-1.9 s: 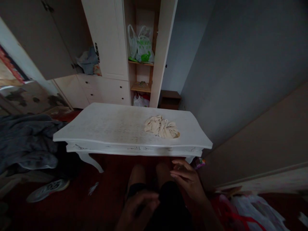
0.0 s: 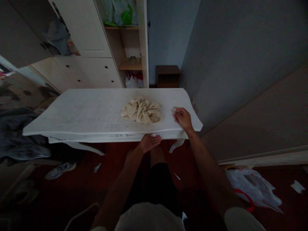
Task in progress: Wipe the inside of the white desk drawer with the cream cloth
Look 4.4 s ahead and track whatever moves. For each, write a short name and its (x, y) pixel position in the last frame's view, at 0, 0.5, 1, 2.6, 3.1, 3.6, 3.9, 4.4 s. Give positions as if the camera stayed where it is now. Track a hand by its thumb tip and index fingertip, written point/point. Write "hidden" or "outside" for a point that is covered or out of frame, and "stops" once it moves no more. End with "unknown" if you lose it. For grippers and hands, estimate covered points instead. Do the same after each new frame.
white desk drawer: (154, 135) (155, 136) (152, 143) (156, 160) (155, 162) stops
left hand: (153, 135)/(158, 136) (153, 135)/(158, 136) (154, 149)/(158, 152) (158, 186)/(163, 189) (159, 189)/(162, 191) (156, 190)/(161, 191) (154, 197)/(160, 197) (153, 196)/(155, 194)

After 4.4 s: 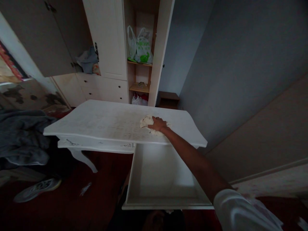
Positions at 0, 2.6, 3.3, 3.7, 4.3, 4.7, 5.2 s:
cream cloth: (153, 125) (152, 167) (157, 180) (172, 177) (167, 163) (152, 163) (152, 182)
left hand: (164, 216)/(164, 217) outside/(166, 223) (161, 224)/(163, 220) (161, 220)/(163, 219) (164, 221)/(166, 220) (166, 213)/(169, 216) (170, 210)/(172, 212)
right hand: (147, 127)/(152, 118) (142, 155)/(140, 150) (156, 193)/(148, 192) (178, 183)/(170, 181) (159, 156)/(159, 146) (139, 159)/(140, 148) (141, 188)/(137, 182)

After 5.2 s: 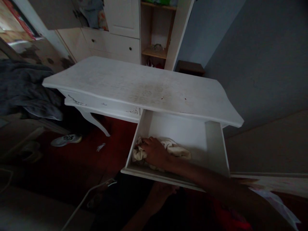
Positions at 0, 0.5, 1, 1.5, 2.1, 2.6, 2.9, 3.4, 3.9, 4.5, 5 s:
white desk drawer: (178, 151) (176, 150) (174, 150) (171, 150) (167, 152) (167, 152) (168, 151) (168, 151) (168, 151) (169, 150) (174, 150)
cream cloth: (157, 153) (158, 156) (180, 165) (187, 161) (183, 147) (191, 160) (189, 158) (188, 131) (186, 126) (171, 127) (147, 124)
right hand: (144, 156)/(141, 150) (149, 162)/(144, 163) (186, 174)/(181, 176) (193, 159)/(188, 156) (198, 157)/(184, 148) (205, 175)/(191, 161) (204, 168)/(189, 155) (200, 139)/(192, 129) (196, 131)/(190, 122) (176, 128)/(171, 122) (148, 127)/(146, 118)

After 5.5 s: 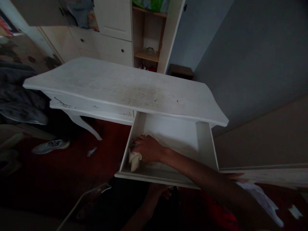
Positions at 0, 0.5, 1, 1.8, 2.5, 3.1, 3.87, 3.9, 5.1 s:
white desk drawer: (169, 150) (173, 151) (172, 150) (171, 149) (172, 149) (174, 150) (171, 150) (171, 150) (160, 149)
cream cloth: (140, 155) (143, 156) (173, 161) (170, 158) (162, 161) (163, 161) (193, 162) (193, 162) (186, 155)
right hand: (138, 157)/(136, 153) (141, 164)/(140, 167) (172, 167)/(171, 172) (170, 165)/(157, 161) (143, 167)/(133, 166) (149, 165)/(142, 168) (186, 163)/(183, 165) (186, 162)/(183, 164) (191, 156)/(182, 150)

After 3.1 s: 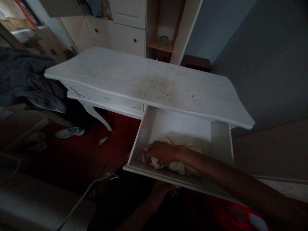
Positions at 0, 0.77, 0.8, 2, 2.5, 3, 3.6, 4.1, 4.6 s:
white desk drawer: (183, 149) (180, 148) (180, 149) (168, 146) (173, 147) (177, 148) (180, 151) (179, 149) (177, 145)
cream cloth: (170, 158) (203, 163) (204, 164) (196, 156) (195, 138) (187, 129) (144, 123) (133, 158) (178, 177)
right hand: (156, 161)/(148, 163) (195, 164)/(191, 165) (195, 163)/(192, 164) (202, 158)/(192, 150) (204, 151)/(196, 132) (189, 135)/(187, 122) (147, 124)/(142, 109) (136, 172)/(123, 167) (182, 196)/(168, 186)

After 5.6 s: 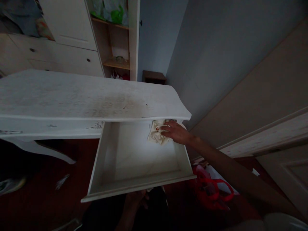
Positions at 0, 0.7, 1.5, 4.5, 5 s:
white desk drawer: (141, 158) (141, 158) (145, 155) (150, 156) (149, 150)
cream cloth: (161, 132) (158, 131) (152, 143) (153, 107) (152, 107)
left hand: (145, 188)/(147, 191) (145, 188)/(148, 191) (145, 189)/(149, 192) (148, 187)/(153, 189) (148, 176)/(152, 180)
right hand: (168, 133)/(161, 135) (158, 141)/(155, 132) (151, 144)/(149, 134) (164, 111)/(162, 111) (164, 110)/(162, 111)

